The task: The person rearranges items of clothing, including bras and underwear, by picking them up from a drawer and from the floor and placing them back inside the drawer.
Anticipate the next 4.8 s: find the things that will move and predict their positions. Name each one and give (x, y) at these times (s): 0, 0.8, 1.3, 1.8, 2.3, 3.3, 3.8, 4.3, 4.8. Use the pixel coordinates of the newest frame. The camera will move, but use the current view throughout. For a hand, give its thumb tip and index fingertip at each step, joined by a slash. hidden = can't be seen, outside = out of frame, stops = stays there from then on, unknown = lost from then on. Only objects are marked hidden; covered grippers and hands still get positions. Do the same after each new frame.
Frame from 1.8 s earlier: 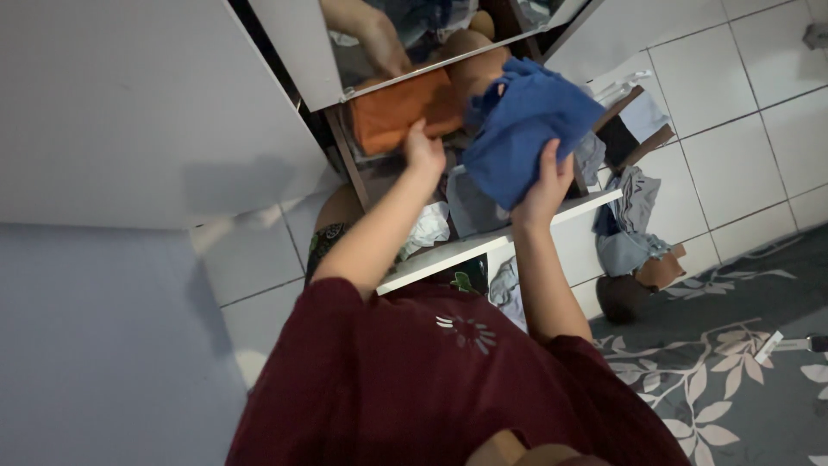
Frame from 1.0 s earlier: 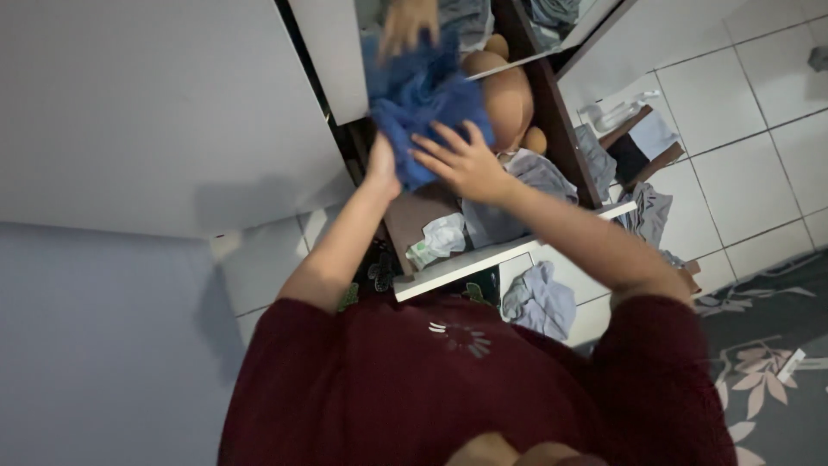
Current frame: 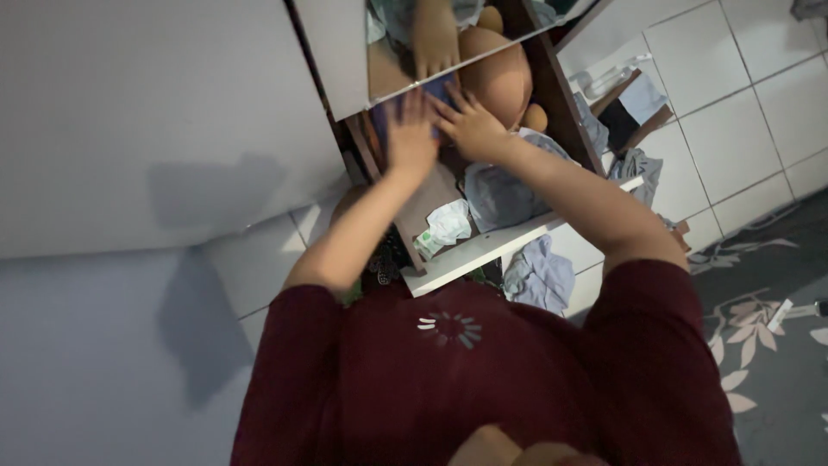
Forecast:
grey-blue bra: (660, 233) (660, 233) (664, 229) (649, 222) (682, 224) (514, 108) (516, 104) (496, 131) (466, 122)
dark brown bra: (628, 285) (628, 285) (628, 285) (628, 285) (628, 285) (628, 285) (628, 285) (628, 285) (610, 288)
left hand: (437, 139)/(425, 93) (516, 128)/(524, 74) (518, 137)/(524, 93) (523, 137)/(527, 96) (488, 145)/(497, 106) (502, 127)/(482, 95) (521, 136)/(526, 103) (515, 158)/(523, 128) (491, 155)/(488, 127)
right hand: (452, 141)/(428, 113) (746, 258)/(741, 252) (646, 235)/(688, 233) (634, 217)/(644, 220) (666, 252)/(686, 231) (523, 148)/(549, 86) (537, 156)/(540, 125) (684, 230)/(692, 226) (608, 285)/(627, 291)

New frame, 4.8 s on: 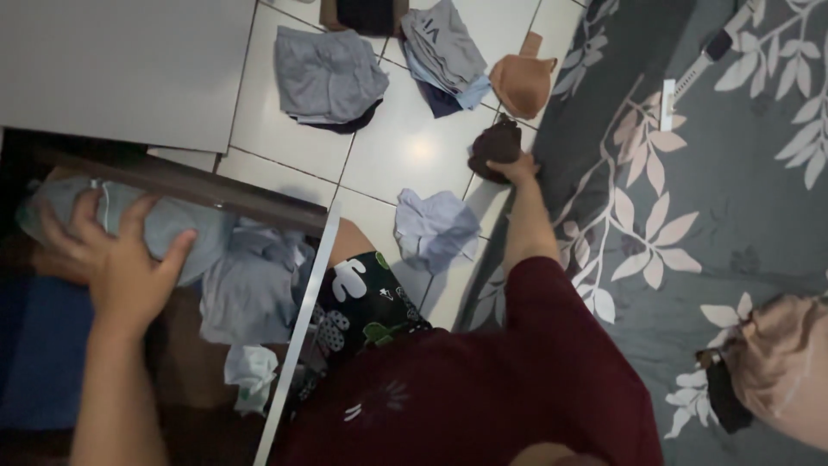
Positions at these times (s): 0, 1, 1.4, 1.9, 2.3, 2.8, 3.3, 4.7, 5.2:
grey-blue bra: (136, 227) (190, 260) (210, 272) (210, 272) (210, 272) (210, 272) (210, 272) hidden hidden
dark brown bra: (495, 149) (210, 199) (141, 206) (158, 215) (118, 239) (113, 251) (101, 266) hidden hidden
tan bra: (523, 82) (523, 82) (523, 82) (523, 82) (523, 82) (508, 101) (470, 155) hidden (251, 368)
lavender underwear: (436, 228) (436, 228) (436, 228) (436, 228) (436, 228) (436, 228) (436, 228) (436, 228) (454, 258)
left hand: (190, 241)/(150, 220) (108, 277)/(126, 239) (147, 249)/(90, 238) (159, 249)/(94, 227) (185, 268)/(85, 242) (204, 295)/(95, 277) (207, 291)/(87, 278) unknown
right hand: (483, 161)/(509, 142) (227, 315)/(167, 255) (173, 268)/(98, 265) (211, 289)/(158, 268) (486, 162)/(501, 144) (476, 119)/(496, 88) (455, 177)/(466, 143) unknown

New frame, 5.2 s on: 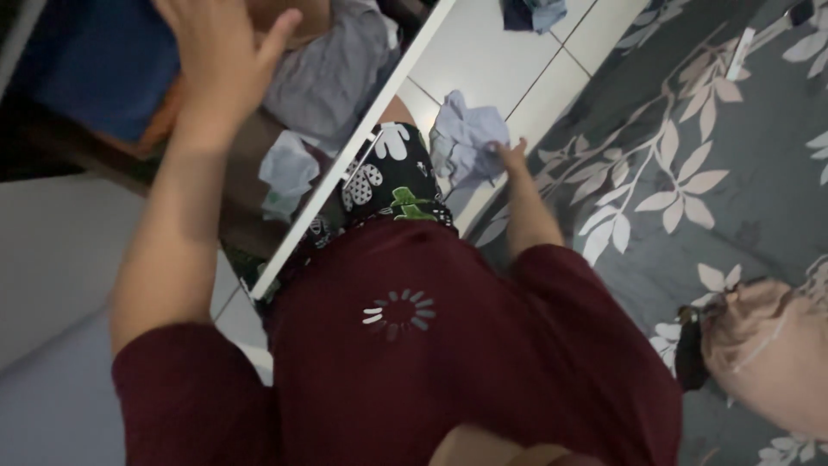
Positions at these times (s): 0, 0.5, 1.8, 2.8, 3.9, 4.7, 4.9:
tan bra: (291, 18) (247, 46) stops
lavender underwear: (468, 138) (468, 118) (289, 216) (208, 361) stops
pale blue underwear: hidden (444, 137) (348, 231) (336, 221) (326, 236) (222, 334) (220, 251)
left hand: (283, 36)/outside (244, 93)/(209, 42) (291, 153)/(274, 94) (282, 194)/(302, 172) (360, 151)/(355, 111) (353, 122)/(302, 41) (317, 94)/(305, 58)
right hand: (484, 124)/(521, 118) (495, 104)/(492, 100) (470, 87)/(467, 54) (526, 80)/(505, 62) (476, 90)/(459, 58) (361, 93)/(308, 6) (358, 36)/outside

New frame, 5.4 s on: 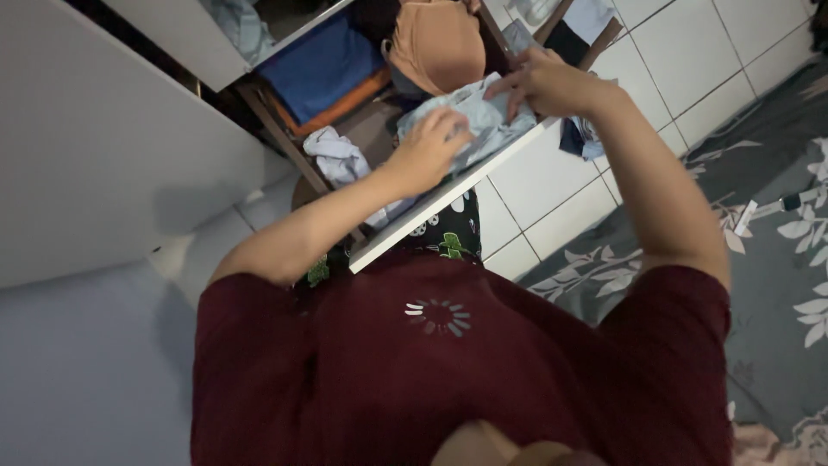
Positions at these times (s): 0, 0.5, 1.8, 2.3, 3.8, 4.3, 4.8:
lavender underwear: (352, 166) (352, 166) (352, 166) (358, 179) (404, 84) (507, 176) (480, 130)
pale blue underwear: (468, 120) (460, 131) (439, 137) stops
left hand: (449, 163)/(471, 145) (453, 168)/(477, 137) (386, 133)/(382, 114) (361, 152)/(381, 137) (326, 37)/(324, 31) (427, 231)/(430, 216) (441, 178)/(444, 149)
right hand: (533, 105)/(511, 119) (504, 138)/(484, 109) (470, 24)/(468, 0) (415, 182)/(386, 153) unknown

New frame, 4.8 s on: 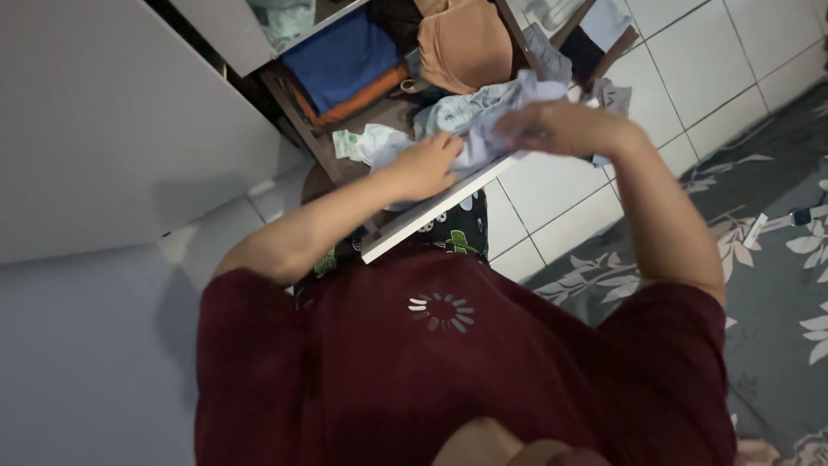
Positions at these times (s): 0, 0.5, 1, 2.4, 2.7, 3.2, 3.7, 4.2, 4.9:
lavender underwear: (498, 127) (476, 124) (457, 127) (540, 141) (532, 159) (508, 118) (525, 114) (492, 103) (479, 73)
left hand: (451, 177)/(456, 147) (455, 117)/(460, 99) (461, 84)/(480, 75) (471, 203)/(474, 175) (476, 194)/(478, 177) (485, 184)/(477, 142) (483, 148)/(490, 125) (474, 94)/(470, 81) (468, 80)/(472, 43)
right hand: (514, 142)/(499, 125) (537, 84)/(527, 78) (529, 73)/(534, 34) (568, 136)/(579, 83) (597, 117)/(596, 107) (528, 170)/(512, 131) (554, 102)/(544, 99) (533, 108)/(515, 93) (495, 44)/(476, 43)

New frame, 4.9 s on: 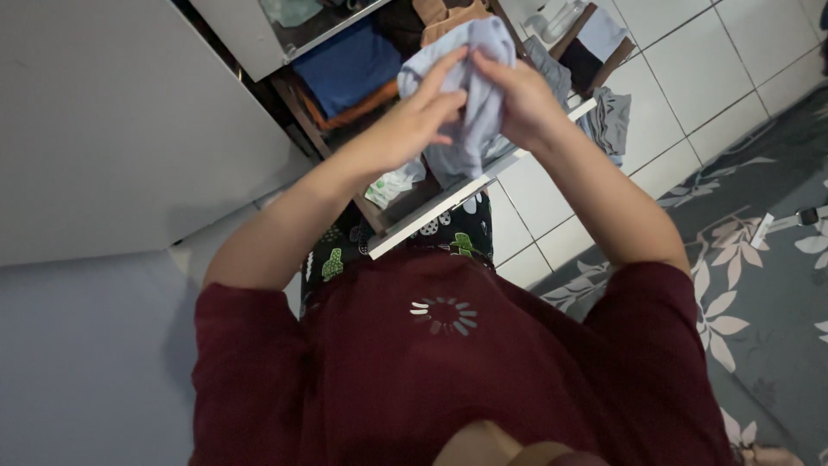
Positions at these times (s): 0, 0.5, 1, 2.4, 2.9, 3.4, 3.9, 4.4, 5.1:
lavender underwear: (466, 88) (518, 63) (467, 139) (499, 125) stops
stack of folded grey underwear: (549, 69) (549, 69) (549, 69) (549, 69) (549, 69) (548, 69) (619, 74) (523, 97) (411, 126)
left hand: (456, 95)/(460, 59) (436, 74)/(441, 77) (442, 143)/(429, 99) (299, 196)/(304, 178) (505, 155)/(541, 124) (512, 155)/(543, 127) (501, 164)/(534, 136) (411, 101)/(439, 102) (384, 148)/(403, 129)
right hand: (482, 59)/(464, 58) (494, 142)/(468, 94) (493, 144)/(475, 116) unknown

